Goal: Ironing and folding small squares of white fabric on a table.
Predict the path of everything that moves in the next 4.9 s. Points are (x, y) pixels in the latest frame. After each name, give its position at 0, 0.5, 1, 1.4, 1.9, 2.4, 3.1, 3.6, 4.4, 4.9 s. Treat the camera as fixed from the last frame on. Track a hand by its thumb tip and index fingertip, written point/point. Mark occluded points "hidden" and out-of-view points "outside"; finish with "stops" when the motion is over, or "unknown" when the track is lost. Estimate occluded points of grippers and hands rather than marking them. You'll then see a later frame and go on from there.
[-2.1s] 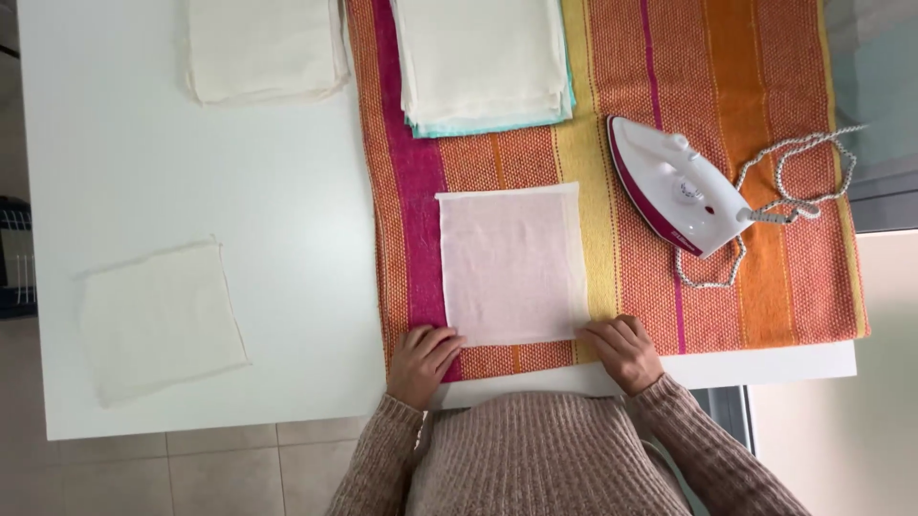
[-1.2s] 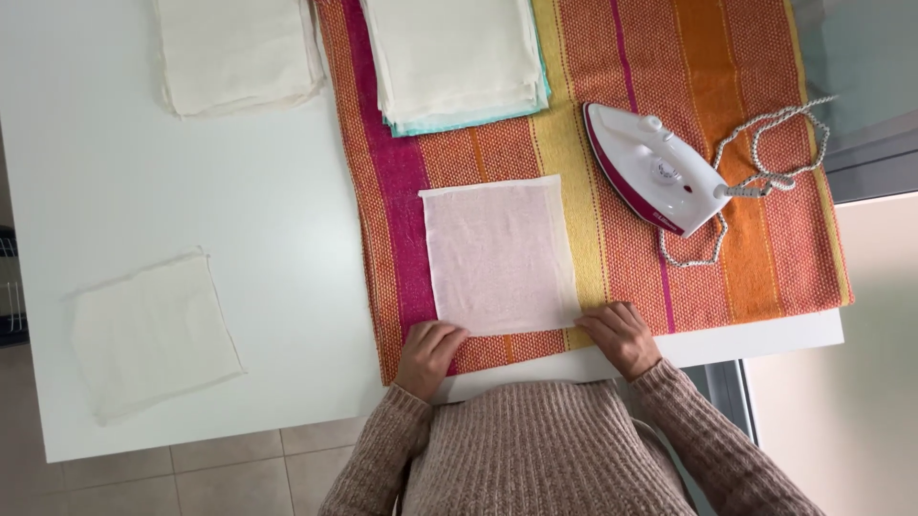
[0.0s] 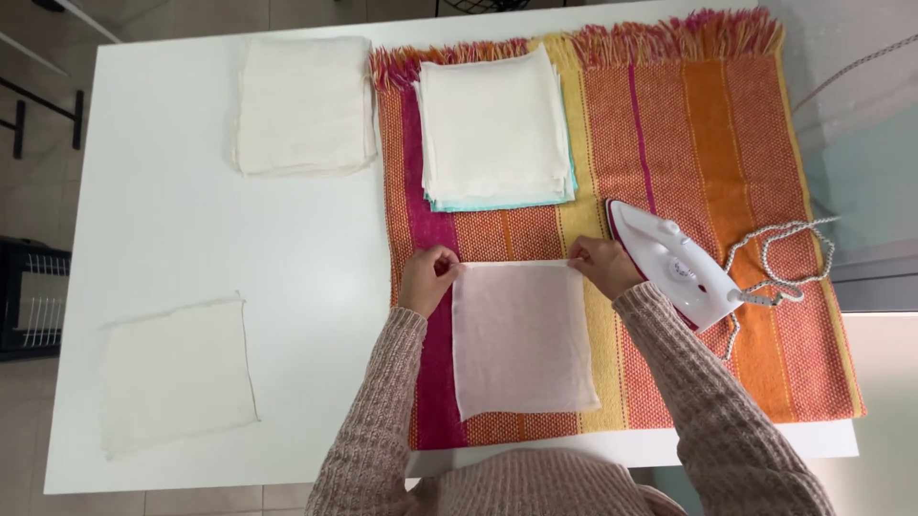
white and magenta steam iron: (671, 265) (671, 265) (671, 265) (671, 265) (671, 265) (671, 265) (666, 256) (682, 406) (659, 408) (662, 412)
white fabric square: (522, 338) (521, 333) (514, 326) (514, 326) (514, 325) (514, 322) (513, 321) (510, 323) (514, 323) (518, 328)
left hand: (460, 271)/(455, 265) (457, 268)/(451, 265) (483, 405)/(488, 376) (571, 406)/(573, 390) (571, 393)/(580, 389) (564, 391)/(582, 386) (563, 386)/(584, 381) (561, 390)/(576, 386) (498, 400)/(502, 390) (470, 407)/(470, 399)
right hand: (574, 265)/(575, 257) (573, 261)/(578, 250) (587, 399)/(582, 392) (591, 398)/(594, 392) (592, 393)/(597, 387) (739, 355)/(732, 358) (647, 235)/(673, 224) (662, 419)/(685, 401) (640, 431)/(667, 411) (645, 430)/(671, 411)

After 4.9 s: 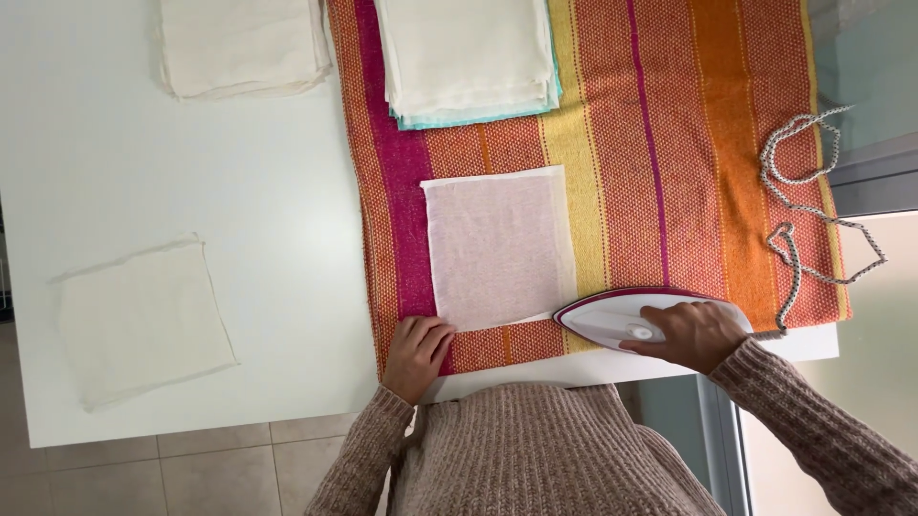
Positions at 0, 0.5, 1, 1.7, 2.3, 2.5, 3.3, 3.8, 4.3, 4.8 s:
white and magenta steam iron: (647, 322) (649, 323) (649, 325) (647, 326) (615, 330) (601, 335) (501, 330) (478, 334) (562, 326) (584, 324)
left hand: (453, 333)/(453, 325) (453, 335)/(451, 328) (458, 336)/(451, 329) (444, 328)/(434, 330) (443, 331)/(434, 330) (443, 331)/(434, 331) (403, 321)/(401, 304) (375, 325)/(382, 308) (413, 347)/(432, 329) (406, 344)/(428, 333)
right hand: (631, 342)/(656, 322) (631, 343)/(659, 324) (630, 344)/(658, 324) (628, 344)/(656, 325) (602, 352)/(622, 327) (586, 353)/(607, 329) (492, 350)/(517, 327) (473, 352)/(498, 325) (563, 342)/(582, 315) (583, 348)/(603, 321)

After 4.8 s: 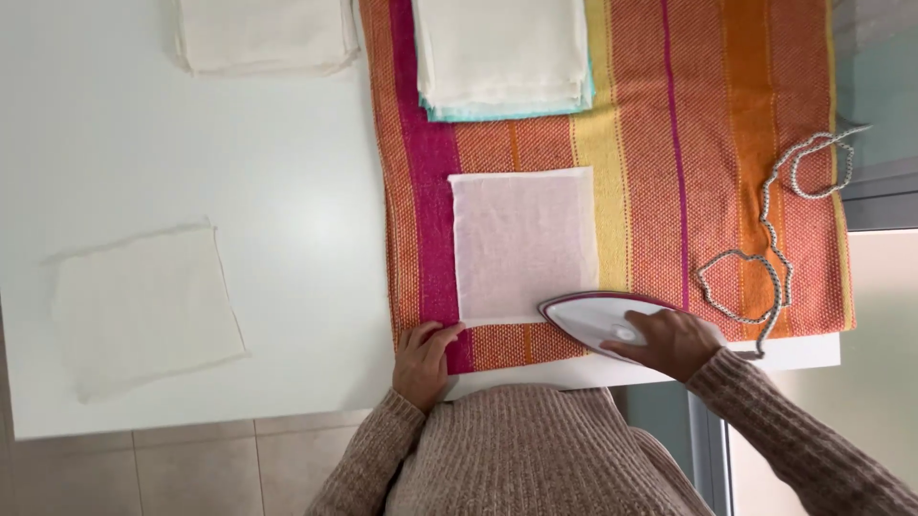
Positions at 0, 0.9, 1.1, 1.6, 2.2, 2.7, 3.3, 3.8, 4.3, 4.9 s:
white and magenta steam iron: (628, 328) (695, 302) (727, 299) stops
white fabric square: (524, 247) (524, 247) (524, 247) (526, 255) (527, 174) (512, 10) outside stops
white fabric square: (265, 32) (265, 32) (265, 32) (265, 32) (265, 32) (265, 32) (265, 32) (265, 32) outside outside
left hand: (438, 343)/(462, 332) (453, 196)/(431, 168) (457, 191)/(444, 171) (465, 253)/(447, 216) (443, 194)/(445, 193) outside outside (320, 14)/outside (306, 10)/(303, 7) outside
right hand: (612, 352)/(631, 326) (671, 293)/(701, 289) (650, 230)/(687, 221) (475, 188)/(473, 178) (608, 88)/(609, 71) outside outside (493, 108)/(505, 77) (531, 189)/(535, 170) (511, 179)/(522, 150)

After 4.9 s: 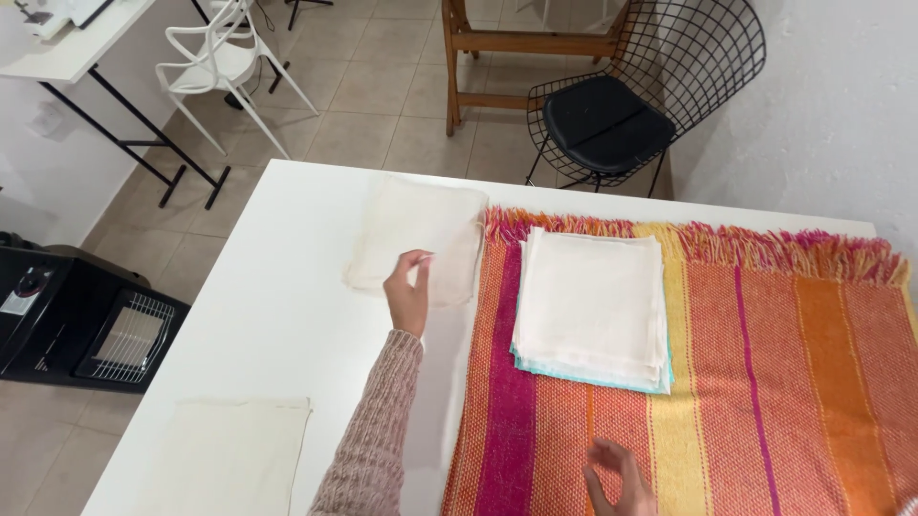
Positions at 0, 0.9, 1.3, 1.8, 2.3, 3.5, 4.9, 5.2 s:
white fabric square: (420, 241) (589, 508) outside outside outside outside stops
left hand: (431, 263)/(431, 256) (506, 420)/(513, 411) outside outside (539, 486)/(539, 477) (522, 508)/(499, 465) outside outside
right hand: (583, 469)/(599, 443) outside outside outside outside/(692, 478) outside outside outside

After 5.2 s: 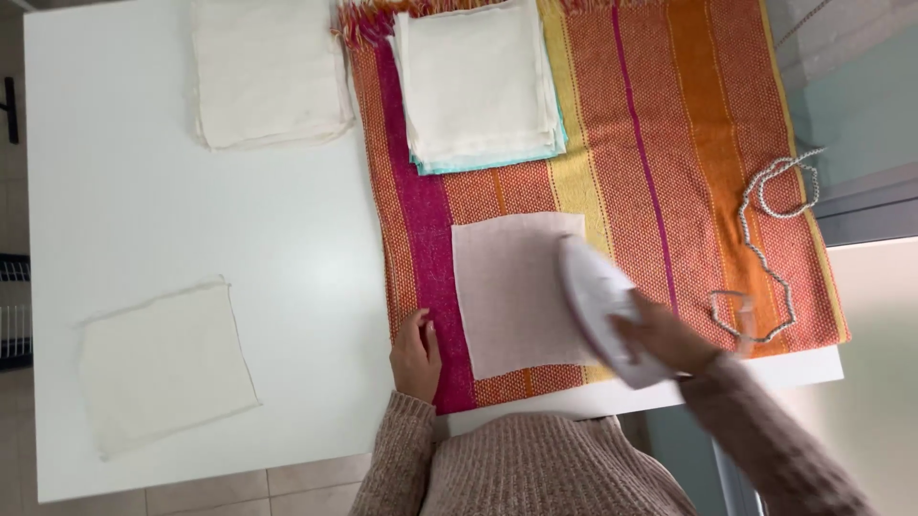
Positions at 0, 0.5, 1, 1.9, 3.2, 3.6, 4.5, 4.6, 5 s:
white and magenta steam iron: (611, 311) (525, 281) (489, 298) (604, 292) (505, 270) (577, 313) (655, 266) (675, 232) (697, 185)
left hand: (430, 326)/(428, 311) (421, 323)/(419, 306) (427, 328)/(420, 312) (429, 327)/(419, 309) (390, 325)/(382, 305) (417, 308)/(403, 283) (461, 245)/(433, 219) (469, 240)/(444, 211) (468, 239)/(459, 229)
right hand: (615, 323)/(618, 310) (522, 264)/(541, 265) (481, 287)/(499, 273) (590, 289)/(606, 283) (488, 282)/(498, 258) (588, 318)/(563, 310) (633, 266)/(646, 253) (653, 223)/(669, 218) (598, 197)/(609, 165)

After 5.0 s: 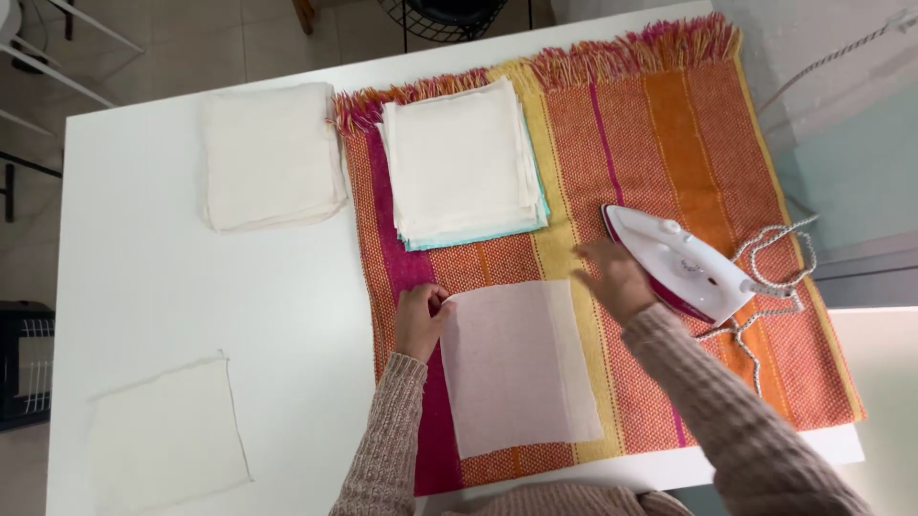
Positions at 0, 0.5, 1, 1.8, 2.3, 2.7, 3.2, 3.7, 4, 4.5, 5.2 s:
white and magenta steam iron: (677, 265) (677, 265) (677, 265) (677, 265) (677, 265) (677, 265) (647, 271) (632, 279) (619, 276) (598, 278) (537, 280)
left hand: (454, 309)/(446, 299) (444, 305)/(443, 300) (437, 301)/(438, 298) (431, 321)/(442, 299) (481, 320)/(481, 282) (584, 339)/(563, 293) (581, 340)/(562, 294) (572, 338)/(557, 294) (512, 301)/(516, 279) (449, 303)/(454, 295) (441, 305)/(448, 300)
right hand: (582, 268)/(591, 237) (553, 294)/(555, 280) (556, 288)/(557, 282) (573, 289)/(566, 286) (572, 293)/(563, 288) (599, 272)/(604, 261) (654, 277)/(663, 252) (643, 291)/(646, 264) (628, 290)/(632, 265) (605, 290)/(611, 266) (540, 288)/(549, 267)

